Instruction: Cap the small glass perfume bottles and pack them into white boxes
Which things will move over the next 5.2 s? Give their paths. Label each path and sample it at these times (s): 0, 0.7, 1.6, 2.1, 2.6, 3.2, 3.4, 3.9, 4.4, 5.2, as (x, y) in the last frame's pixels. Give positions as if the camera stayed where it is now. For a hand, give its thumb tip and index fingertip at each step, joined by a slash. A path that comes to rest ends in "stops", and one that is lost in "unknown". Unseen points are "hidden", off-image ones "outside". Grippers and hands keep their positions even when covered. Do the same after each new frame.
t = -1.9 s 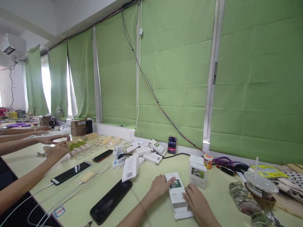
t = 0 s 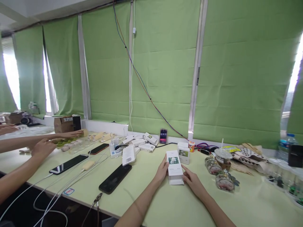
left hand: (170, 161)/(167, 155) (171, 162)/(169, 154) (179, 183)/(177, 162) (178, 181)/(177, 162) (178, 182)/(177, 163) (178, 182)/(176, 163) (177, 182)/(176, 163) (177, 178)/(175, 161) (174, 170)/(172, 159) (176, 178)/(173, 161)
right hand: (183, 176)/(180, 165) (182, 178)/(182, 162) (184, 174)/(184, 161) (184, 179)/(182, 163) (186, 179)/(182, 163) (185, 177)/(182, 163) (184, 176)/(182, 163) (183, 179)/(182, 164) (184, 180)/(183, 168) (185, 181)/(181, 177)

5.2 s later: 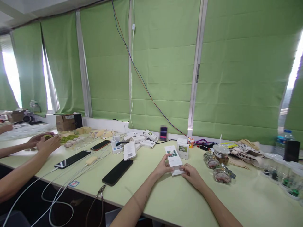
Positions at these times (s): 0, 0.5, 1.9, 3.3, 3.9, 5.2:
white box with green picture and printed text: (174, 160) (175, 160) (176, 158) (176, 159) (177, 159) (185, 171)
left hand: (175, 171)/(172, 156) (176, 172)/(174, 157) (175, 168)/(174, 157) (176, 170)/(174, 158) (176, 171)/(174, 160) (179, 176)/(179, 164)
right hand: (183, 174)/(179, 170) (185, 172)/(183, 169) (185, 170)/(185, 171) (183, 169)/(180, 159) (185, 168)/(180, 159) (184, 164)/(182, 162)

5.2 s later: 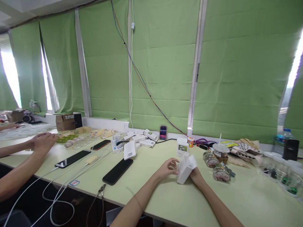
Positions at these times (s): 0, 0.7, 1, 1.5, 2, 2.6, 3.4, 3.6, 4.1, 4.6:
white box with green picture and printed text: (185, 170) (177, 161) (178, 162) (178, 161) (178, 162) (181, 166) stops
left hand: (179, 175)/(178, 163) (177, 171)/(170, 150) (176, 172)/(175, 153) (175, 169)/(173, 152) (176, 170)/(172, 151) (177, 173)/(174, 153) (178, 172)/(173, 153) (177, 172)/(173, 153) (178, 173)/(173, 153) (173, 161)/(169, 150)
right hand: (184, 163)/(182, 161) (191, 160)/(191, 154) (182, 167)/(178, 158) (184, 163)/(182, 155) (185, 164)/(185, 154) (186, 161)/(184, 156) (186, 162)/(185, 157) (186, 162)/(185, 157) (186, 162)/(184, 157) (194, 160)/(194, 154)

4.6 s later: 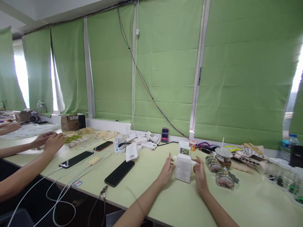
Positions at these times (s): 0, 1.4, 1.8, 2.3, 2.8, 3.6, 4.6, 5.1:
white box with green picture and printed text: (183, 168) (181, 159) (181, 159) (181, 159) (180, 165) (182, 161) stops
left hand: (175, 165)/(171, 153) (177, 166)/(177, 161) stops
right hand: (197, 163)/(196, 157) (186, 166)/(192, 155) (186, 166)/(189, 155) (186, 166)/(188, 156) (183, 171)/(183, 167) (196, 163)/(193, 163) unknown

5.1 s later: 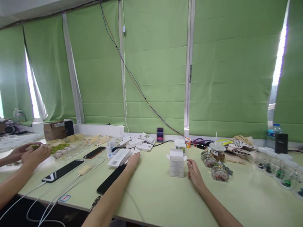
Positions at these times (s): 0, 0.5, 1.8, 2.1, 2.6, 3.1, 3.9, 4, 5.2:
plain white box: (136, 152) (151, 155) (166, 164) (163, 169) (164, 168) (166, 168) (167, 168) (166, 168) (165, 175)
left hand: (139, 156)/(140, 154) (145, 155)/(145, 151) (163, 169)/(167, 165) (164, 178)/(168, 166) (165, 180)/(168, 166) (164, 179)/(168, 167) (164, 179)/(167, 165) (164, 179)/(168, 165) (156, 164)/(163, 161)

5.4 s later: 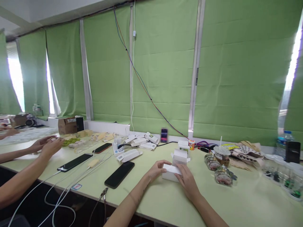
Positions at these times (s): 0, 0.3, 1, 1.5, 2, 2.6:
left hand: (167, 171)/(171, 165) (163, 165)/(163, 163) (166, 174)/(168, 166) (169, 180)/(173, 171) (168, 180)/(173, 176) (165, 186)/(176, 172)
right hand: (176, 173)/(175, 165) (177, 173)/(177, 164) (181, 170)/(178, 174) (183, 170)/(179, 163) (180, 170)/(177, 168) (180, 173)/(175, 171)

